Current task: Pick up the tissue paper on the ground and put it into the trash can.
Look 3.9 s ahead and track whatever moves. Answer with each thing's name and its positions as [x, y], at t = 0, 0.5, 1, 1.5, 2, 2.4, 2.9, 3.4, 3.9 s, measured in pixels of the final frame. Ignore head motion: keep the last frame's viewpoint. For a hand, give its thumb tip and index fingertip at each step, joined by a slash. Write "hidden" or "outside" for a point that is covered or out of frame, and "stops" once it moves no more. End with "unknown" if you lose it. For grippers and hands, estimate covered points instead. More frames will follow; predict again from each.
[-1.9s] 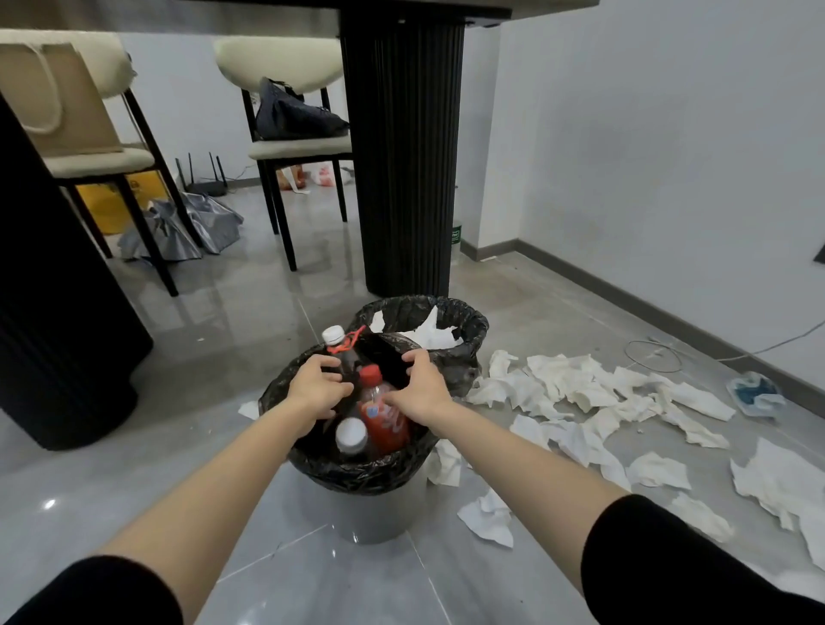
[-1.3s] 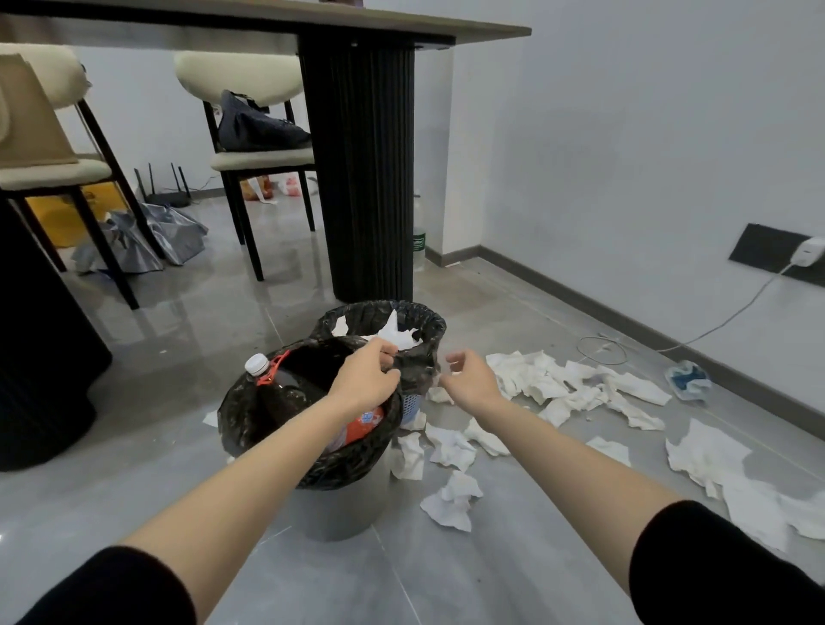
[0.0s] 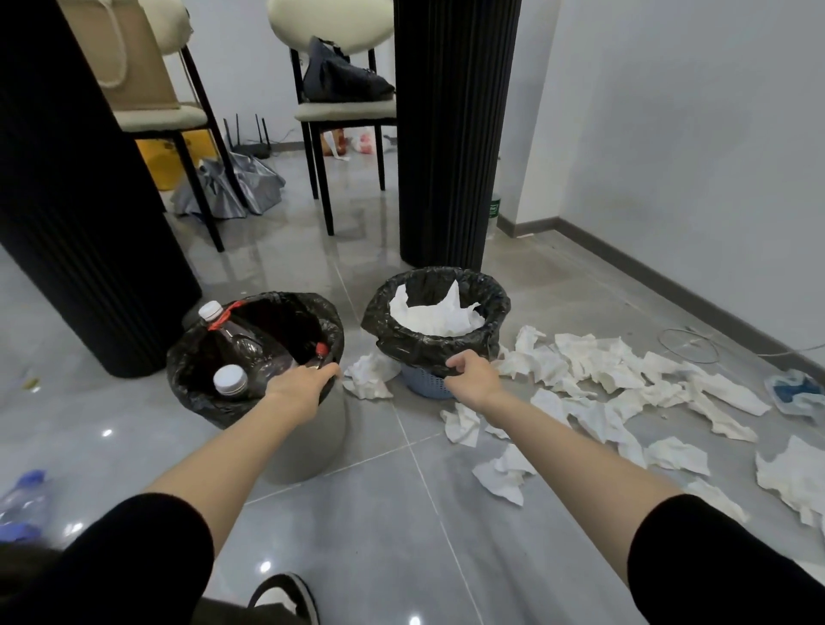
blue basket bin with black liner: [436, 327] [430, 319] [435, 312] [450, 286] [437, 297] [429, 326] stops
small white tissue wad: [361, 384] [361, 384] [361, 384] [362, 369] [385, 402] [418, 460] [437, 466] [420, 469] [478, 364]
white tissue piece: [375, 366] [375, 366] [375, 366] [375, 366] [375, 366] [429, 428] [455, 432] stops
crumpled white tissue: [504, 474] [504, 474] [504, 474] [504, 474] [504, 474] [504, 474] [504, 474] [496, 502] [520, 342]
left hand: [304, 391]/[336, 368] [354, 380]/[360, 355] [369, 401]/[374, 386] [386, 386]/[377, 359] [387, 404]/[388, 389] [417, 457]/[427, 441] [446, 473]/[431, 416] [424, 474]/[416, 463] [482, 367]/[481, 350]
right hand: [448, 382]/[447, 364] [444, 371]/[431, 333] [463, 352]/[452, 353] [475, 319]/[469, 325] [460, 326]/[453, 329] [464, 357]/[455, 361] [498, 419]/[502, 400] [503, 486]/[494, 475] [536, 342]/[546, 336]

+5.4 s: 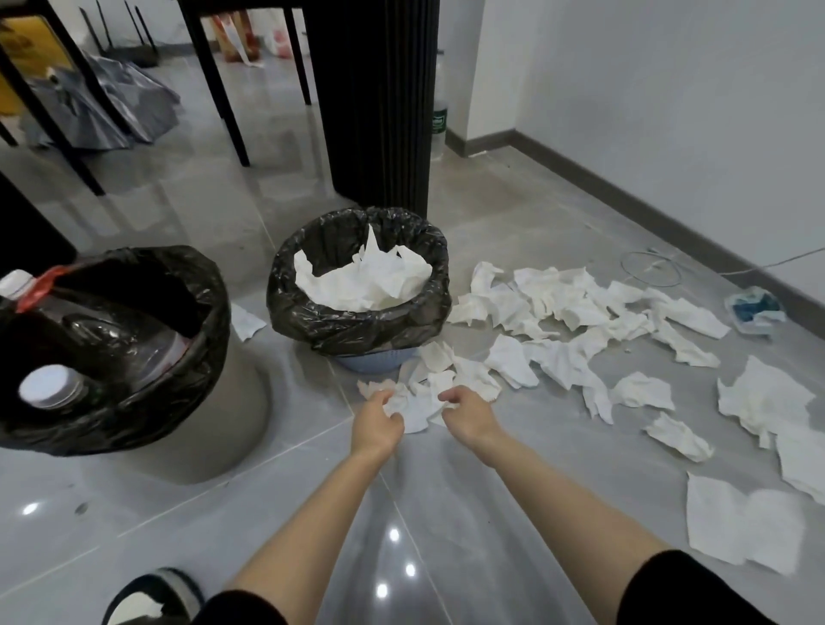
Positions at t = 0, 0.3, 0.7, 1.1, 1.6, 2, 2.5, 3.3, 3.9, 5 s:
blue basket bin with black liner: [360, 286] [360, 286] [360, 286] [360, 286] [360, 286] [360, 286] [360, 286] [345, 306] [342, 334] [325, 331]
white tissue piece: [405, 405] [405, 405] [403, 408] [395, 465] [406, 455] [412, 342] [352, 253] hidden hidden hidden
crumpled white tissue: [440, 390] [440, 390] [442, 398] [445, 456] [462, 439] [466, 377] [434, 347] [377, 275] hidden hidden
left hand: [393, 415]/[392, 392] [398, 412]/[394, 375] [400, 444]/[402, 395] [397, 464]/[384, 431] [394, 438]/[398, 440] [407, 332]/[413, 325] [336, 260]/[345, 254] [317, 335]/[341, 327] [262, 366]/[304, 362] [404, 332]/[417, 305]
right hand: [450, 412]/[441, 396] [442, 416]/[437, 382] [442, 427]/[439, 386] [455, 460]/[450, 438] [464, 440]/[463, 425] [462, 384]/[478, 365] [431, 354]/[445, 334] [367, 275]/[362, 270] [358, 331]/[343, 337] [485, 356]/[467, 336]

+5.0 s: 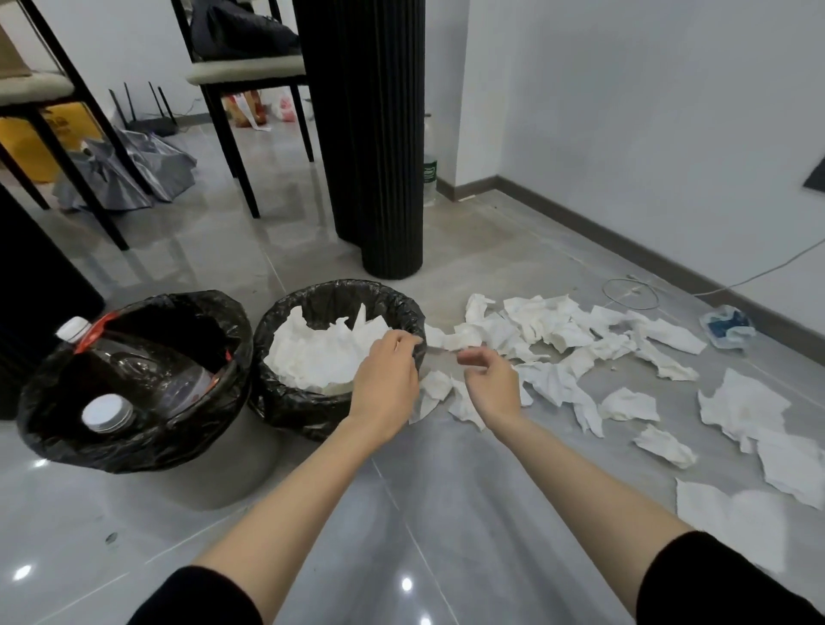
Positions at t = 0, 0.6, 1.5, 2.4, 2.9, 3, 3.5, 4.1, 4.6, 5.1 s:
white tissue piece: [433, 390] [433, 390] [439, 421] [453, 381] [349, 309] [332, 316] hidden hidden hidden hidden
crumpled white tissue: [464, 403] [464, 403] [479, 415] [481, 377] [387, 315] [365, 316] hidden hidden hidden hidden
left hand: [406, 354]/[416, 331] [444, 403]/[443, 376] [438, 429]/[442, 409] [455, 381]/[451, 383] [343, 312]/[340, 320] [322, 320]/[320, 328] [331, 374]/[330, 373] [327, 404]/[331, 386] [322, 385]/[325, 376] [377, 337]/[382, 308]
right hand: [477, 373]/[461, 357] [491, 414]/[485, 393] [471, 426]/[467, 424] [478, 383]/[474, 377] [394, 322]/[389, 310] [380, 325]/[371, 312] [359, 373]/[359, 376] [359, 388]/[365, 387] [371, 367]/[359, 365] [446, 328]/[430, 316]

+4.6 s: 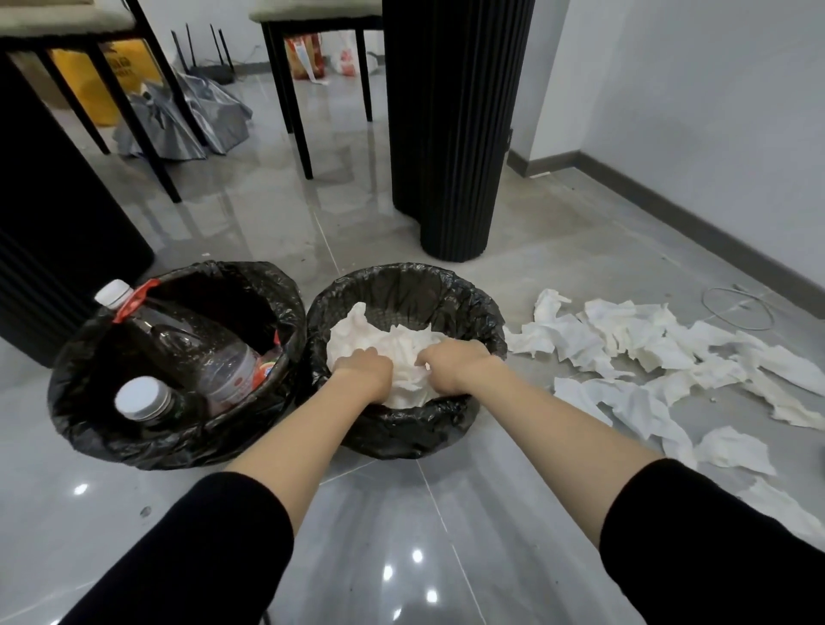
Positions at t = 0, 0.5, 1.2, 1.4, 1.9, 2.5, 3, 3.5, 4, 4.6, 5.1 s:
flat white tissue sheet: outside outside outside outside outside [764, 586] [703, 516] [698, 485] [679, 456] [557, 316] [398, 302]
small crumpled white tissue: [781, 508] [781, 508] [781, 508] [781, 508] [781, 508] [781, 508] [781, 508] [760, 497] [728, 490] [638, 332] [478, 316]
left hand: [377, 384]/[379, 371] [457, 345]/[463, 306] [701, 415]/[708, 384] [738, 454]/[740, 423] [774, 525]/[776, 501] [769, 551]/[779, 524] [728, 514]/[710, 521] [715, 472]/[736, 470] [693, 440]/[718, 443] [560, 301]/[585, 278] [386, 325]/[407, 306]
right hand: [435, 370]/[419, 364] [544, 343]/[522, 323] [810, 497]/[779, 457] outside/[817, 517] outside [817, 623]/[789, 602] [770, 543]/[776, 525] [767, 521]/[761, 484] [721, 494]/[724, 488] [623, 330]/[631, 320] [474, 337]/[477, 328]

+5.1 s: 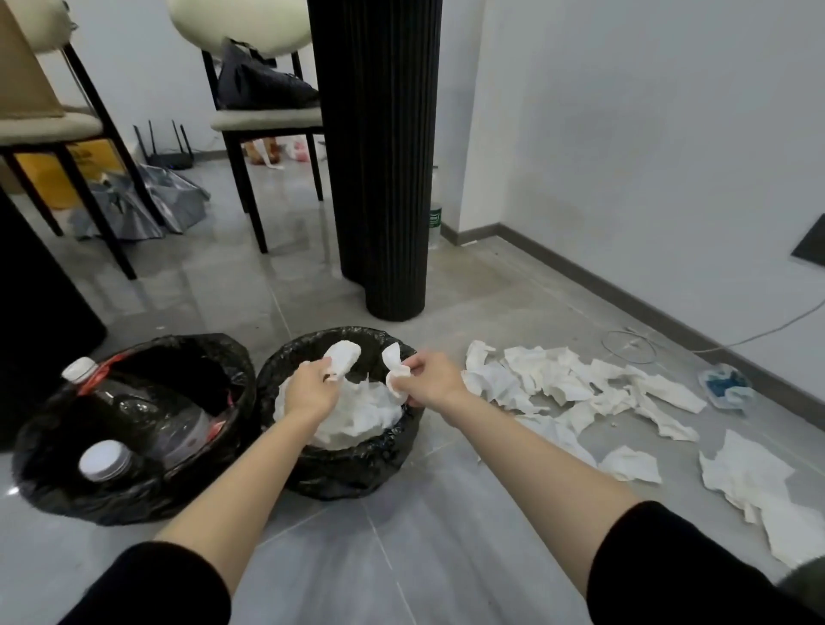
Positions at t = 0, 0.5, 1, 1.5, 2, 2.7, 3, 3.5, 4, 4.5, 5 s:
flat white tissue sheet: [340, 361] [337, 397] [337, 397] hidden hidden hidden hidden hidden hidden hidden hidden
small torn white tissue: outside outside outside outside outside [717, 560] [717, 538] [701, 518] [671, 474] [574, 344] [404, 337]
rectangular white tissue: [793, 531] [793, 531] [793, 531] [793, 531] [793, 531] [793, 531] [793, 531] [779, 540] [697, 537] [615, 350] [440, 352]
left hand: [323, 380]/[341, 363] [401, 375]/[405, 344] [536, 408]/[539, 381] [719, 492]/[725, 472] [757, 537]/[771, 523] [731, 573]/[726, 535] [706, 521]/[716, 531] [684, 499]/[697, 507] [655, 467]/[666, 476] [552, 334]/[560, 338] [377, 329]/[400, 329]
right hand: [393, 384]/[395, 377] [444, 393]/[437, 378] [608, 444]/[596, 424] outside outside [732, 582]/[749, 563] [762, 562]/[757, 544] [753, 550]/[773, 538] [697, 529]/[704, 539] [613, 361]/[627, 361] [438, 354]/[449, 347]

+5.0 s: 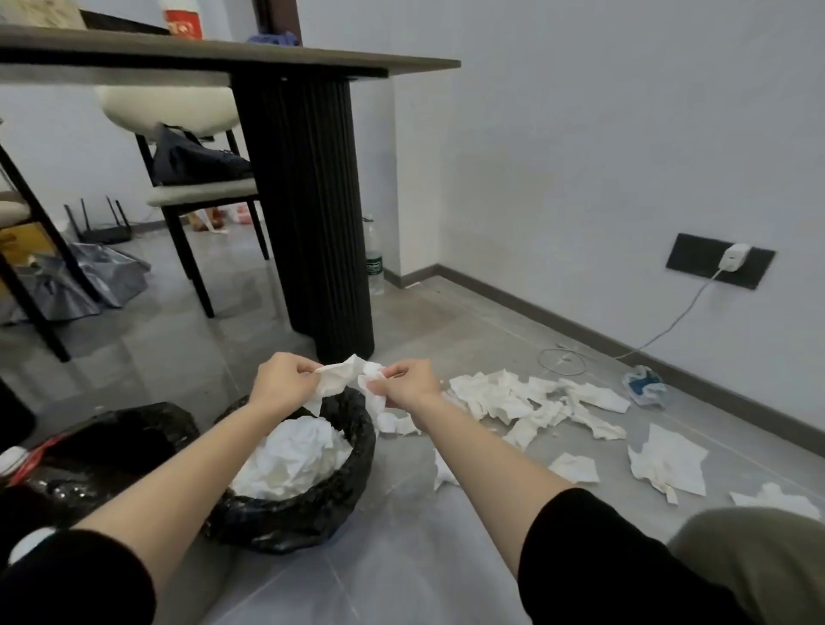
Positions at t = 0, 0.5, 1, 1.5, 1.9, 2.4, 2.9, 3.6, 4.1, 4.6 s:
small torn white tissue: [335, 380] [293, 435] hidden hidden hidden hidden hidden hidden hidden hidden
rectangular white tissue: [373, 389] [323, 450] hidden hidden hidden hidden hidden hidden hidden hidden
folded white tissue: [459, 467] [459, 467] [459, 467] [459, 467] [459, 467] [459, 467] [459, 467] [468, 466] [463, 474] [437, 461]
long crumpled white tissue: [505, 458] [505, 458] [505, 458] [505, 458] [505, 458] [505, 458] [505, 458] [487, 449] [487, 449] [501, 456]
left hand: [311, 376]/[333, 374] [273, 436]/[287, 443] [276, 471]/[280, 481] [291, 448]/[293, 444] [373, 404]/[376, 389] [478, 418]/[482, 404] [486, 409]/[487, 402] [458, 451]/[459, 439] [454, 453]/[455, 435] [502, 479]/[494, 434]
right hand: [371, 392]/[378, 383] [321, 434]/[319, 434] [316, 482]/[316, 473] [348, 437]/[329, 435] [448, 423]/[428, 413] [548, 445]/[528, 424] [538, 442]/[525, 426] [500, 466]/[486, 456] [506, 455]/[491, 454] [507, 468]/[509, 453]

